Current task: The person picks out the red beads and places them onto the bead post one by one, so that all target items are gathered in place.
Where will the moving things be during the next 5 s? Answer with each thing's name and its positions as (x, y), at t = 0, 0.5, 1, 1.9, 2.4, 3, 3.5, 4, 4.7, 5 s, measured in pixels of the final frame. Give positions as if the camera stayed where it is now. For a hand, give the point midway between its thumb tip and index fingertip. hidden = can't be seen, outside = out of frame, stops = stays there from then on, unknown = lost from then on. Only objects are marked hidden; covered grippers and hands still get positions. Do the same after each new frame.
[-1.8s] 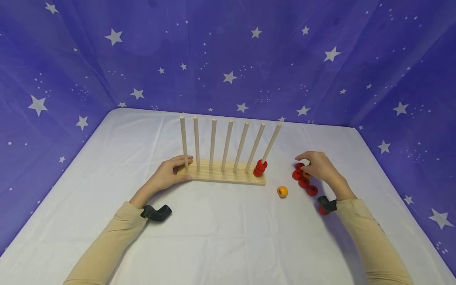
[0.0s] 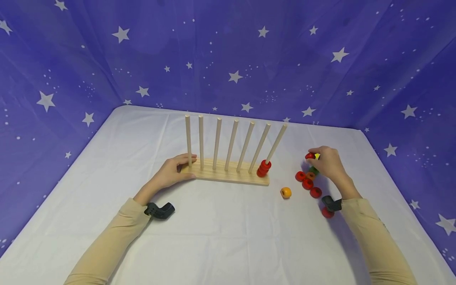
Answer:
red wooden bead: (310, 157) (310, 145) (310, 136) (307, 123) (301, 118) (292, 119) (289, 120) (284, 125) (280, 135) (277, 140)
right hand: (309, 156) (309, 144) (309, 135) (307, 122) (301, 117) (292, 117) (288, 119) (283, 124) (279, 135) (277, 141)

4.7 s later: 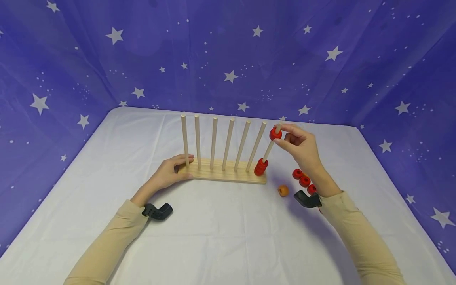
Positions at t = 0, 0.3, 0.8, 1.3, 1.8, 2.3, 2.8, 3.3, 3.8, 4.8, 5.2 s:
red wooden bead: (276, 134) (273, 139) (269, 149) (266, 155) (265, 157) stops
right hand: (275, 134) (273, 139) (269, 150) (265, 156) (265, 157) (266, 158) (275, 157) (285, 159) (292, 164) (298, 174) (297, 174)

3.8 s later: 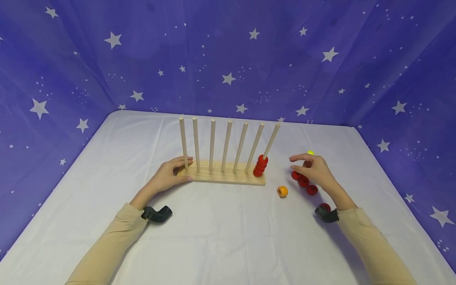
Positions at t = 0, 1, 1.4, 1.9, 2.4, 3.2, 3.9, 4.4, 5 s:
red wooden bead: (296, 176) (297, 175) (296, 175) (297, 172) (300, 164) (299, 150) (301, 133) (294, 124) (284, 122)
right hand: (290, 165) (296, 174) (296, 174) (298, 172) (300, 165) (299, 151) (301, 133) (296, 124) (286, 121)

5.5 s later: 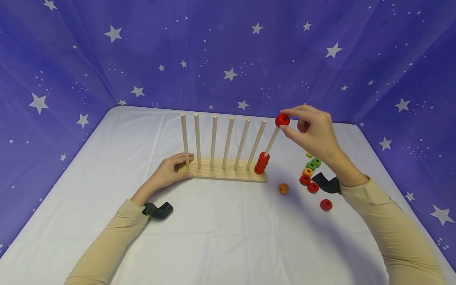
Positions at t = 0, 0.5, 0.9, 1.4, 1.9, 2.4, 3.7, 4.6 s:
red wooden bead: (282, 120) (280, 122) (280, 124) (272, 139) (267, 149) (266, 152) stops
right hand: (282, 120) (279, 123) (278, 126) (270, 143) (266, 151) (266, 155) (279, 156) (297, 167)

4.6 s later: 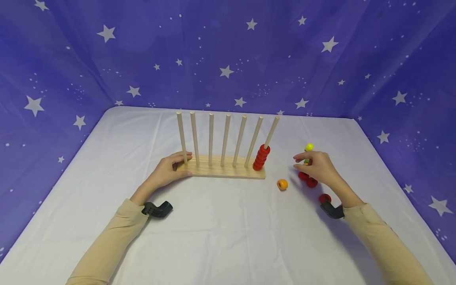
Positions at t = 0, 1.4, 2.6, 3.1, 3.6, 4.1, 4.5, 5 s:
red wooden bead: (304, 176) (303, 176) (303, 169) (303, 165) (304, 156) (302, 144) (296, 138) (291, 125)
right hand: (295, 164) (303, 173) (303, 171) (303, 167) (304, 157) (302, 146) (296, 138) (291, 126)

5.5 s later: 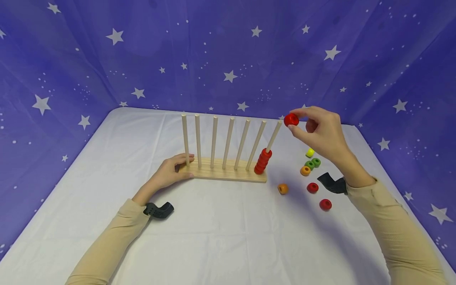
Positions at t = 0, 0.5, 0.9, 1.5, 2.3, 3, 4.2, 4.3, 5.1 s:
red wooden bead: (291, 120) (283, 119) (279, 123) (277, 128) (272, 140) (269, 147) stops
right hand: (291, 121) (283, 121) (278, 123) (276, 128) (271, 144) (268, 151) (269, 152) (269, 152) (281, 155)

